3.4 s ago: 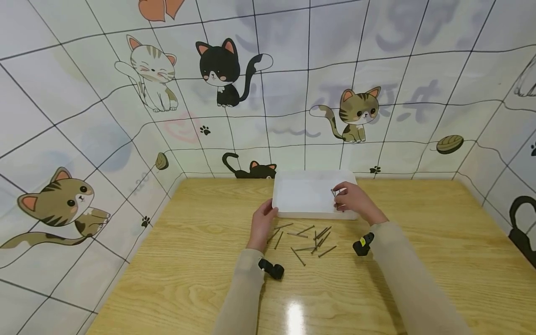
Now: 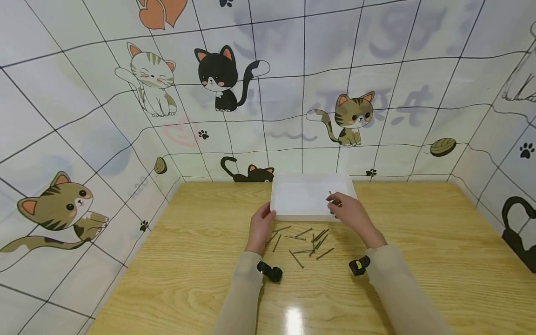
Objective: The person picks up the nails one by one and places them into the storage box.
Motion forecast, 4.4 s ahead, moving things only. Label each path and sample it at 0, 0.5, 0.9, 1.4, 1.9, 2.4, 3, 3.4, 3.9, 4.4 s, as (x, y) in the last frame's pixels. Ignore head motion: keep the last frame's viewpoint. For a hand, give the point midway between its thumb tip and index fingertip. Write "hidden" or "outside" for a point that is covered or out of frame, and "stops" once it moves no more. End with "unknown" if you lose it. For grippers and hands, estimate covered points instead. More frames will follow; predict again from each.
dark metal nail: (325, 253) (325, 253) (325, 253) (325, 253) (325, 253) (325, 253) (325, 253) (325, 253) (334, 260) (348, 263)
dark metal nail: (316, 248) (316, 248) (316, 248) (316, 248) (316, 248) (316, 248) (316, 249) (318, 248) (325, 256) (324, 256)
right hand: (331, 203) (332, 210) (331, 214) (330, 220) (325, 227) (328, 231) (332, 239) (331, 243) (330, 243) (330, 239)

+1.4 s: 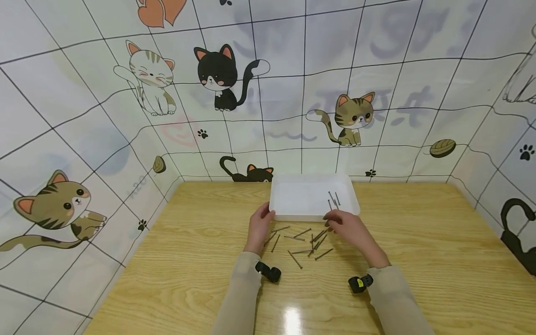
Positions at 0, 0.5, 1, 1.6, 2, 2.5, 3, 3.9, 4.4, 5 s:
dark metal nail: (320, 236) (320, 236) (320, 236) (322, 237) (322, 241) (323, 241) (324, 236) (329, 229) (334, 211) (333, 192)
dark metal nail: (323, 254) (323, 254) (323, 254) (323, 254) (323, 254) (333, 261) (355, 224) stops
dark metal nail: (315, 248) (315, 248) (315, 248) (315, 249) (317, 249) (324, 257) stops
right hand: (330, 221) (324, 228) (327, 231) (331, 240) (330, 243) (329, 244) (329, 239) (332, 233) (336, 213) (335, 189)

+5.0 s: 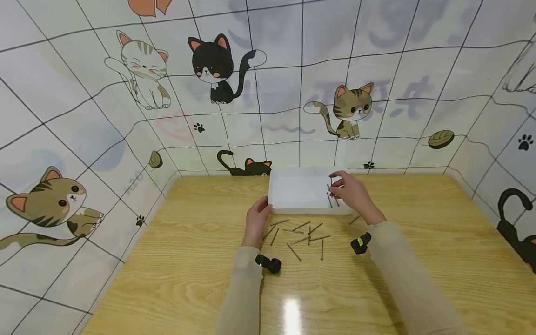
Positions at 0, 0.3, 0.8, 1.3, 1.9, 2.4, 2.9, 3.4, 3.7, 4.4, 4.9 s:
right hand: (333, 182) (328, 178) (327, 181) (327, 184) (327, 182) (333, 177) (349, 184) (359, 196) (362, 200) (363, 205) (362, 213)

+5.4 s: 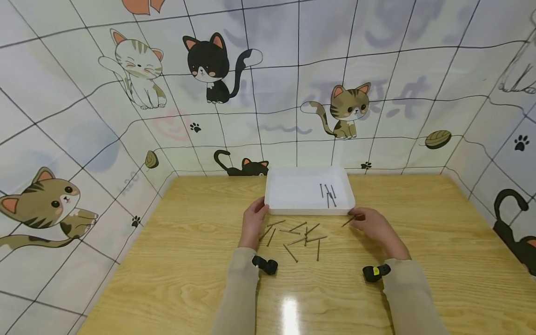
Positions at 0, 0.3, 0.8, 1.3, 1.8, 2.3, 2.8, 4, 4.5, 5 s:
dark metal nail: (349, 221) (347, 224) (346, 227) (342, 230) (335, 231) (334, 226) (335, 228) (341, 222) stops
right hand: (353, 219) (353, 222) (353, 224) (350, 227) (345, 228) (340, 226) (343, 230) (345, 223) stops

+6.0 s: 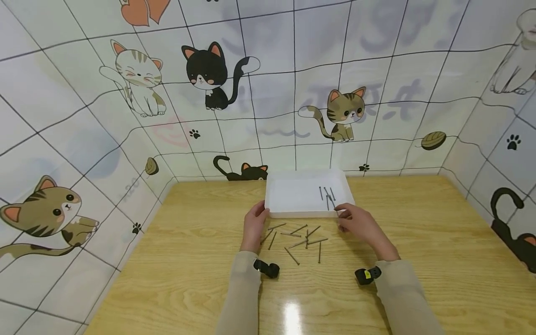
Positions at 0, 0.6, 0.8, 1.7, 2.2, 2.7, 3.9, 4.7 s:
dark metal nail: (338, 215) (339, 205) (340, 200) (330, 191) (322, 195) (321, 200) stops
right hand: (340, 215) (340, 203) (341, 198) (332, 189) (324, 195) stops

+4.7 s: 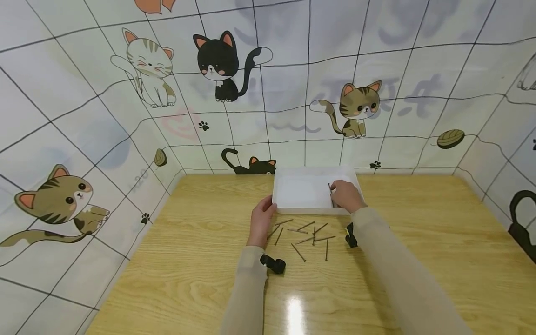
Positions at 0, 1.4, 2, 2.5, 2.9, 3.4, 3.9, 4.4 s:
right hand: (336, 192) (340, 192) (338, 204) (336, 214) (334, 220) (332, 227) (331, 234) (332, 241)

